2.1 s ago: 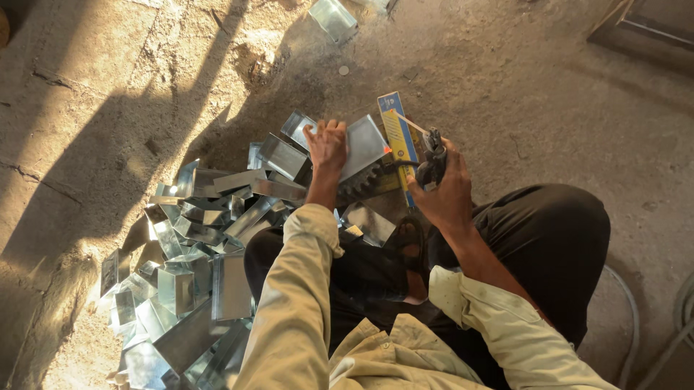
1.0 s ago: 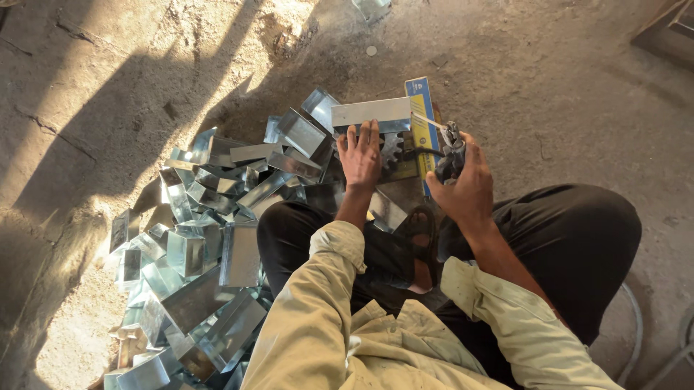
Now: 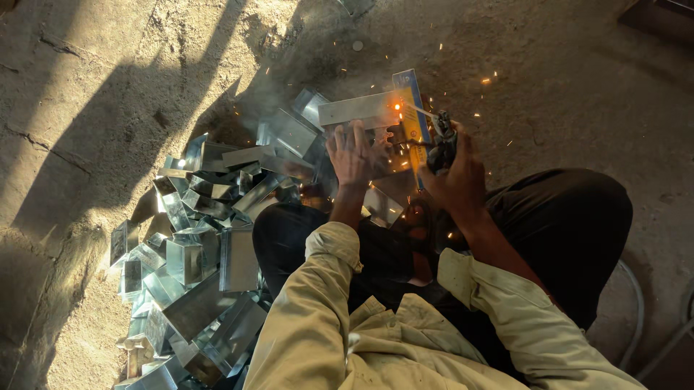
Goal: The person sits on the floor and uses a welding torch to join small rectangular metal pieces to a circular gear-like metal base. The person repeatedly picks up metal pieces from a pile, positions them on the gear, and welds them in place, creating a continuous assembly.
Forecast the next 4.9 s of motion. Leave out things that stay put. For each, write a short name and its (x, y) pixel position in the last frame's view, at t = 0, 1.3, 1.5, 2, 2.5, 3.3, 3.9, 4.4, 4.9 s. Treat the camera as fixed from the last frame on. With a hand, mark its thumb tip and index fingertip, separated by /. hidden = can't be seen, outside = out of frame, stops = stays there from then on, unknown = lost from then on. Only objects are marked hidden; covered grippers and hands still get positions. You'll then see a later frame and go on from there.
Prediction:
black welding electrode holder with rod: (442, 144) (443, 144) (442, 144) (441, 146) (442, 146) (440, 146) (441, 150) (444, 144) (457, 148)
left hand: (366, 139)/(358, 122) (363, 123)/(365, 95) (365, 138)/(378, 107) (358, 118)/(360, 96) (365, 130)/(354, 96) (351, 180)/(337, 159) (354, 180)/(340, 161) (354, 178)/(341, 157) (371, 145)/(368, 101)
right hand: (425, 163)/(452, 119) (421, 163)/(452, 119) (420, 162)/(451, 118) (420, 163)/(451, 119) (422, 163)/(452, 120) (421, 165)/(448, 124) (422, 165)/(448, 124) (423, 164)/(446, 128) (432, 162)/(467, 122)

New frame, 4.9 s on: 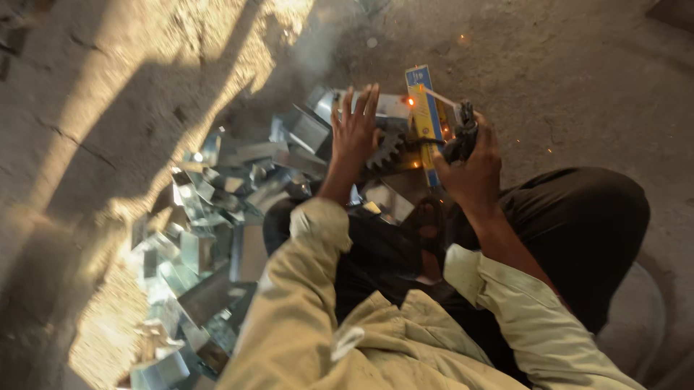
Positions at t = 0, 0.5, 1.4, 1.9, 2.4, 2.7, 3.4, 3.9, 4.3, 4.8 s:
black welding electrode holder with rod: (463, 136) (476, 120) (465, 151) (458, 125) (507, 140) (504, 128) (495, 121) (493, 118) (463, 138) (464, 139)
folded rectangular sheet-metal piece: (371, 108) (376, 88) (423, 8) stops
folded rectangular sheet-metal piece: (248, 253) hidden hidden (262, 244) (294, 147) (384, 109) (333, 129) (333, 129) (333, 129) (371, 109)
left hand: (377, 133)/(374, 89) (361, 86)/(365, 74) (256, 224)/(238, 214) (257, 249)/(247, 242) (283, 185)/(267, 159) (368, 113)/(378, 91) outside outside (393, 148)/(373, 114) (381, 145)/(372, 110)
right hand: (437, 151)/(474, 109) (445, 135)/(488, 93) (432, 164)/(465, 130) (435, 137)/(461, 110) (514, 117)/(518, 116) (498, 113)/(508, 110) (483, 115)/(495, 111) (466, 127)/(497, 106) (437, 151)/(466, 124) (441, 154)/(469, 126)

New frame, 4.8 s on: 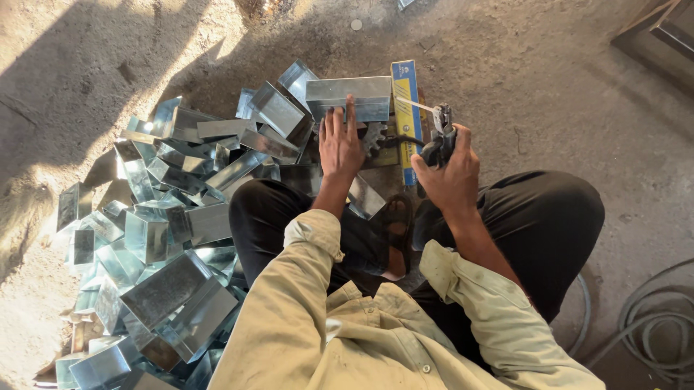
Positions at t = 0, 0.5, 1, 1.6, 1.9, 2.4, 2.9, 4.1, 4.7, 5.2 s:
black welding electrode holder with rod: (440, 141) (439, 140) (439, 140) (440, 139) (440, 138) (441, 137) (444, 135) (440, 137) (450, 131) (446, 129)
left hand: (353, 137)/(348, 99) (350, 131)/(349, 103) (349, 133)/(346, 106) (351, 134)/(347, 105) (351, 135)/(346, 105) (356, 136)/(347, 105) (358, 134)/(348, 107) (353, 136)/(347, 105) (360, 127)/(343, 102) (352, 108)/(333, 78)
right hand: (417, 153)/(447, 128) (417, 155)/(447, 129) (417, 153)/(445, 129) (417, 153)/(449, 125) (417, 153)/(446, 126) (420, 151)/(446, 129) (420, 149)/(453, 123) (417, 151)/(446, 125) (425, 144)/(458, 119) (424, 144)/(454, 119)

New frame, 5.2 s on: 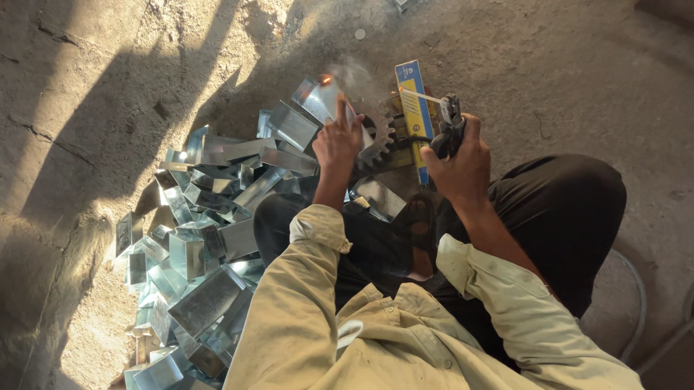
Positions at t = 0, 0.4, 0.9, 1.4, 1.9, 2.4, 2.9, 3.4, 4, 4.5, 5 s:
black welding electrode holder with rod: (449, 131) (442, 135) (434, 139) (435, 138) (433, 140) (431, 140) (436, 136) (438, 131) (444, 133) (442, 132) (435, 137)
folded rectangular sheet-metal piece: (345, 112) (346, 113) (352, 108) (355, 111) (355, 111) (355, 111) (354, 110) (354, 110) (362, 120) (356, 106) (353, 111)
left hand: (360, 119)/(340, 93) (358, 135)/(355, 98) (363, 123)/(350, 101) (366, 177)/(354, 162) (356, 182)/(349, 171) (358, 183)/(349, 170) (362, 181)/(351, 168) (363, 134)/(348, 100) (378, 128)/(366, 112) (349, 111)/(352, 101) (355, 139)/(355, 117)
right hand: (428, 148)/(456, 120) (421, 151)/(451, 120) (411, 156)/(442, 121) (410, 155)/(443, 122) (411, 157)/(442, 123) (410, 156)/(438, 124) (413, 153)/(435, 128) (414, 147)/(445, 116) (419, 146)/(449, 119) (418, 148)/(447, 120) (415, 154)/(442, 121)

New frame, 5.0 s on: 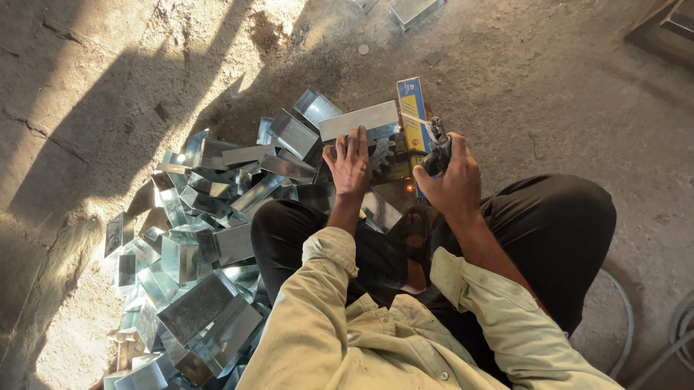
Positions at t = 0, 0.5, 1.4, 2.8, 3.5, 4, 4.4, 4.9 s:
left hand: (358, 150)/(359, 128) (361, 155)/(360, 128) (362, 150)/(360, 127) (357, 125)/(334, 107) (357, 132)/(342, 100) (361, 161)/(343, 130) (366, 186)/(352, 161) (364, 198)/(353, 174)

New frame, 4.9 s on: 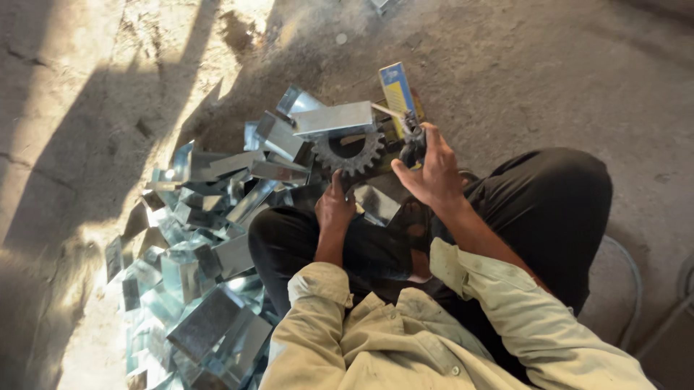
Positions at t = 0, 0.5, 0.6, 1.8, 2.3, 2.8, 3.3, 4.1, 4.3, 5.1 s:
black welding electrode holder with rod: (413, 144) (422, 140) (420, 141) (417, 143) (419, 141) (425, 136) (430, 134) (541, 133) (511, 129) (453, 134)
folded rectangular sheet-metal piece: (334, 120) (334, 120) (334, 120) (334, 120) (334, 120) (334, 120) (339, 71) (321, 40) stops
left hand: (353, 192)/(340, 169) (352, 188)/(340, 168) (353, 186)/(341, 168) (354, 189)/(341, 170) (358, 186)/(343, 168) (349, 170)/(337, 152) (322, 74)/(320, 53) (253, 262)/(230, 258) (261, 260)/(242, 254) (236, 207)/(238, 208)
right hand: (396, 160)/(422, 123) (402, 158)/(424, 129) (400, 159)/(427, 125) (399, 161)/(425, 125) (402, 161)/(425, 126) (404, 153)/(431, 119) (408, 149)/(436, 118) (567, 110)/(545, 115) (516, 110)/(511, 111) (431, 144)/(447, 130)

